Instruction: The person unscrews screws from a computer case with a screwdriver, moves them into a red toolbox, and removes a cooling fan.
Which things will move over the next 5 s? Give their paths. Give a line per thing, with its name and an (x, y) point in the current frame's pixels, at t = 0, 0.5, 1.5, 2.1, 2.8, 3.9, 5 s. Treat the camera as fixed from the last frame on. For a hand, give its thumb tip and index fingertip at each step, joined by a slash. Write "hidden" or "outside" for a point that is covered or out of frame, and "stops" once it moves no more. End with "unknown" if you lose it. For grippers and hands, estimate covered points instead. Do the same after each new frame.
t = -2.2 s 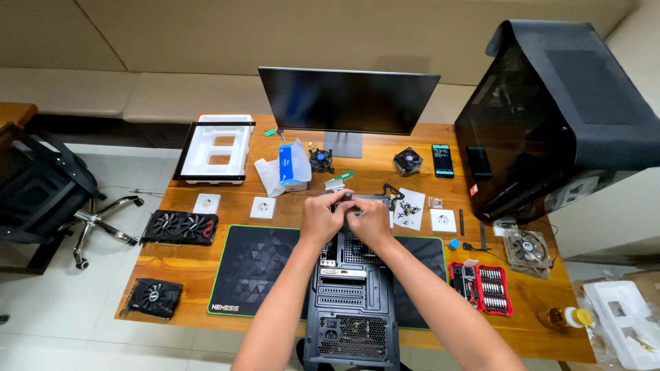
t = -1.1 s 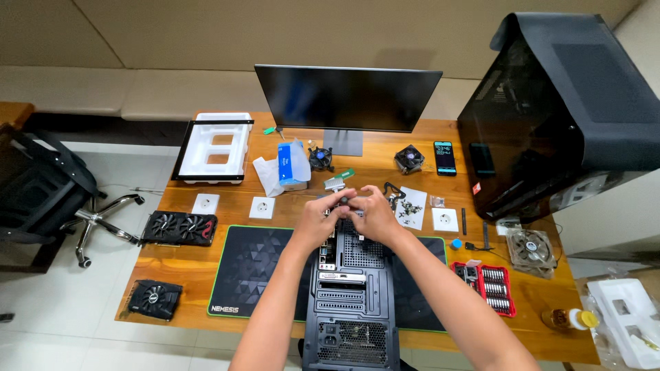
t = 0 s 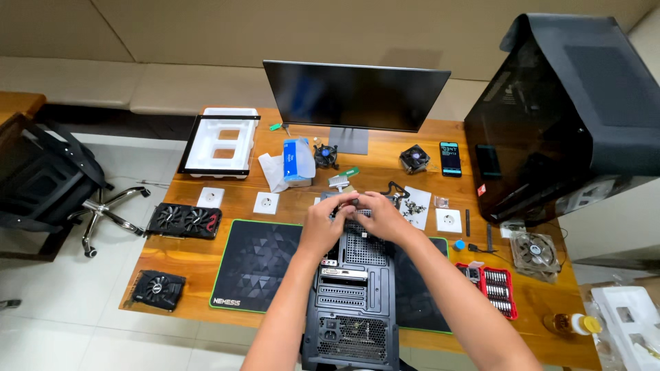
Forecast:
right hand: (350, 216)/(352, 209) (395, 217)/(387, 224) (386, 222)/(382, 226) stops

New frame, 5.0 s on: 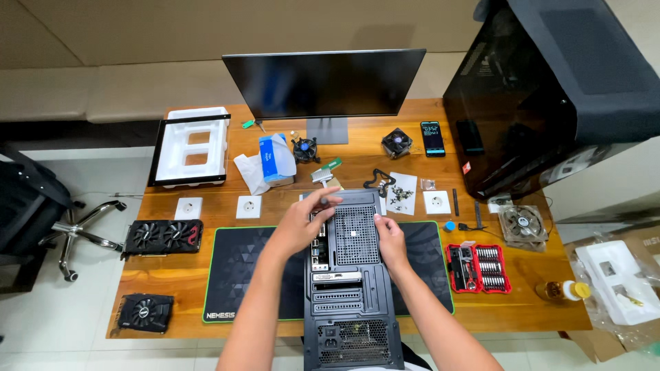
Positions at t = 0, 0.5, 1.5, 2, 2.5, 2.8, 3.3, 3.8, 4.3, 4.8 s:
dark-handled screwdriver: (324, 203) (330, 212) (328, 215) (327, 206) (328, 201) (329, 203) (321, 202) (308, 197) (315, 193) (325, 197)
left hand: (332, 209)/(337, 190) (336, 218)/(343, 211) (333, 219)/(344, 195) (345, 202)/(333, 201) (347, 200)/(335, 202) (340, 209)/(342, 197) (334, 205)/(335, 195) (322, 196)/(324, 188) (326, 194)/(329, 185) (325, 199)/(336, 190)
right hand: (375, 216)/(373, 221) (375, 217)/(373, 221) (375, 218)/(373, 221) (374, 217)/(374, 221) (373, 217)/(374, 221) (376, 218)/(375, 220) (377, 219)/(366, 220) (386, 213)/(362, 215) stops

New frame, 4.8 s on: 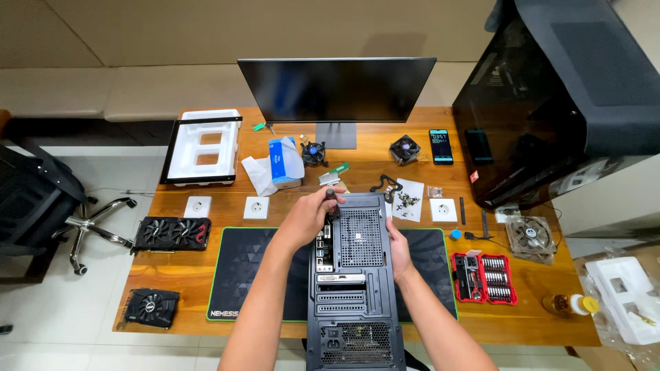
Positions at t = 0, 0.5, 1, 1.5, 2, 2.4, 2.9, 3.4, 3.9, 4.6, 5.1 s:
dark-handled screwdriver: (331, 199) (330, 200) (329, 200) (330, 202) (332, 203) (333, 207) (334, 206) (340, 207) (334, 208) (323, 210) (331, 210)
left hand: (332, 201)/(343, 192) (332, 200)/(342, 192) (331, 201)/(342, 193) (333, 204)/(343, 199) (344, 204)/(336, 204) (345, 206)/(332, 205) (344, 212)/(339, 205) (345, 215)/(346, 192) (337, 213)/(340, 206) (334, 214)/(337, 193) (344, 216)/(337, 210)

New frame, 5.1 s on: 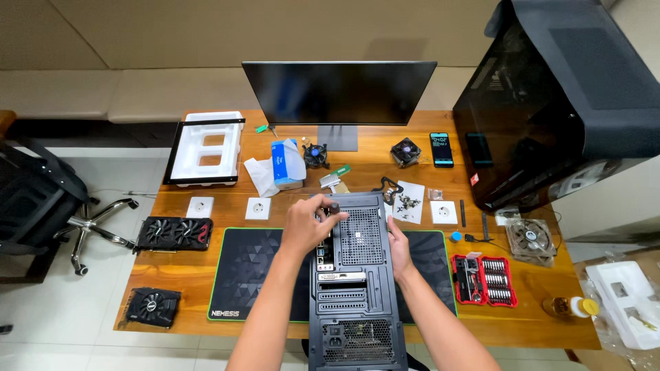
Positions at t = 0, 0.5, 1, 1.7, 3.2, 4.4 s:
dark-handled screwdriver: (332, 209) (332, 210) (334, 207) (333, 212) (332, 216) (335, 222)
left hand: (344, 215)/(338, 209) (343, 218)/(341, 202) (347, 215)/(330, 207) (342, 219)/(337, 208) (338, 224)/(332, 213) (345, 222)/(337, 231)

